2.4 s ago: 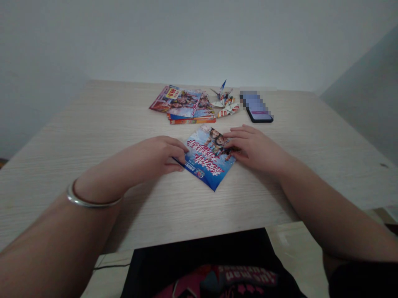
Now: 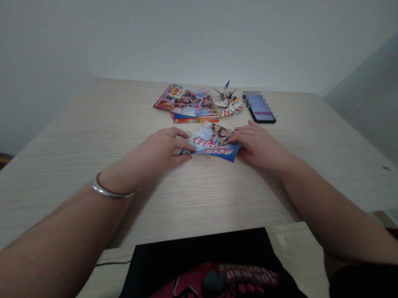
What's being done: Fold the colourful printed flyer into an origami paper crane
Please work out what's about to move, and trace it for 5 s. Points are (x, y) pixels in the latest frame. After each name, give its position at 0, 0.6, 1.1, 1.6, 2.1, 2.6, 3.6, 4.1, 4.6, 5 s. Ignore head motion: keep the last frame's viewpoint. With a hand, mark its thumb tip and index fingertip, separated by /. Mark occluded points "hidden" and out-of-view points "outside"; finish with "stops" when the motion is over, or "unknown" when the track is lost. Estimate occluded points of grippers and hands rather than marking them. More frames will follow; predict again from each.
left hand: (191, 155)/(196, 152) (191, 155)/(192, 157) (200, 168)/(203, 159) (195, 157)/(203, 151) (196, 158)/(200, 160) (199, 160)/(202, 155) (198, 159)/(201, 153) (196, 158)/(199, 152) (201, 165)/(202, 164) (203, 166)/(209, 162)
right hand: (240, 151)/(226, 145) (223, 173)/(213, 171) (235, 156)/(231, 159) (232, 161)/(227, 162) (229, 149)/(231, 153) (223, 147)/(223, 150) (218, 154)/(225, 154) (218, 154)/(223, 154) (218, 153)/(222, 149) (216, 154)/(222, 154)

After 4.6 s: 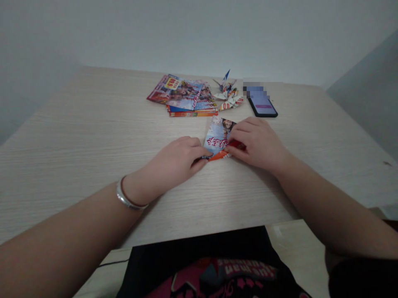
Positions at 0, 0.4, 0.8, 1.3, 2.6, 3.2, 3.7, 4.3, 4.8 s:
left hand: (207, 161)/(208, 160) (210, 163)/(216, 157) (209, 167)/(212, 164) (210, 169)/(212, 164) (209, 165)/(212, 163) (210, 169)/(209, 167) (204, 163)/(204, 163) (207, 166)/(209, 164) (204, 167)/(206, 164)

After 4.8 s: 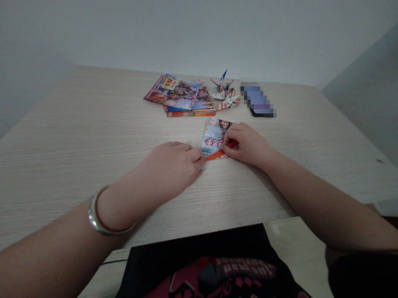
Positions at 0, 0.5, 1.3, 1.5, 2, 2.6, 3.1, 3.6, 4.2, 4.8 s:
colourful printed flyer: (217, 140) (216, 137) (218, 136) (218, 136) (219, 137) (221, 136) (220, 137) (218, 137) (220, 130) (223, 130)
left hand: (200, 169)/(202, 166) (209, 181)/(212, 165) (213, 182)/(220, 160) (213, 180)/(220, 161) (212, 179)/(219, 162) (211, 179)/(220, 161) (204, 180)/(206, 173) (210, 170)/(207, 160) (217, 149)/(208, 151) (214, 149)/(205, 156)
right hand: (222, 147)/(226, 148) (221, 145)/(225, 142) (227, 149)/(230, 142) (222, 153)/(230, 141) (226, 149)/(238, 137) (248, 135)/(255, 137) (227, 149)/(233, 146) (225, 151)/(227, 148) (222, 146)/(217, 148) (238, 141)/(234, 142)

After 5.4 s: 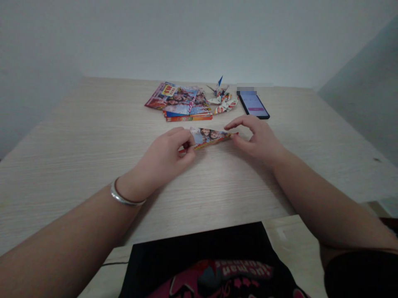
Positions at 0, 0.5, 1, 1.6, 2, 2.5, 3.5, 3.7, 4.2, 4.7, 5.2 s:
colourful printed flyer: (205, 137) (206, 143) (210, 144) (206, 147) (208, 149) (210, 149) (203, 149) (201, 149) (197, 152) (194, 151) (195, 146)
left hand: (191, 149)/(191, 152) (196, 153)/(192, 158) (192, 157)/(185, 162) (192, 147)/(196, 144) (197, 164)/(206, 154) (195, 163)/(206, 153) (204, 162)/(197, 162) (204, 164)/(197, 163) (192, 154)/(192, 153) (188, 150)/(183, 148) (197, 163)/(202, 156)
right hand: (233, 136)/(227, 133) (217, 146)/(214, 148) (230, 142)/(227, 144) (230, 146)/(225, 149) (229, 144)/(220, 145) (220, 150)/(215, 141) (219, 159)/(211, 152) (215, 172)/(210, 163) (218, 160)/(217, 161) (213, 160)/(205, 158) (214, 155)/(208, 152)

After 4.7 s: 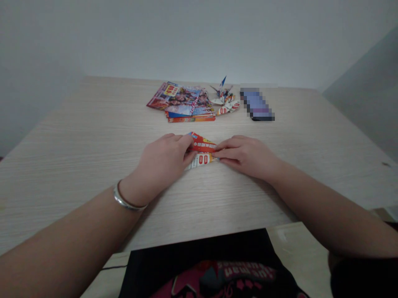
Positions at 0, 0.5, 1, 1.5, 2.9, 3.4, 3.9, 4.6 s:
colourful printed flyer: (200, 151) (202, 145) (200, 145) (195, 149) (188, 147) stops
left hand: (194, 150)/(188, 147) (204, 163)/(209, 155) (201, 165)/(205, 157) (205, 168)/(205, 155) (199, 163)/(215, 154) (210, 182)/(221, 160) (211, 185)/(221, 157) (211, 188)/(218, 158)
right hand: (220, 160)/(212, 158) (221, 155)/(214, 152) (221, 154)/(216, 154) (218, 151)/(207, 154) (222, 151)/(225, 151) (223, 151)/(228, 154) (220, 148)/(225, 152) (216, 151)/(224, 153)

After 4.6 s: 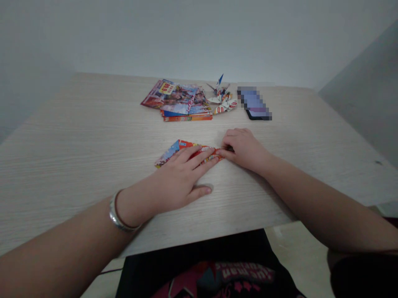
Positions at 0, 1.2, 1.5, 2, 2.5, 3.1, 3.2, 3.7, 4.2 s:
right hand: (215, 151)/(224, 153) (225, 152)/(220, 155) (229, 152)/(222, 151) (228, 153)/(222, 156) (228, 150)/(225, 150) (227, 150)/(228, 150) (231, 149)/(232, 150) (223, 150)/(225, 147) (230, 147)/(226, 150)

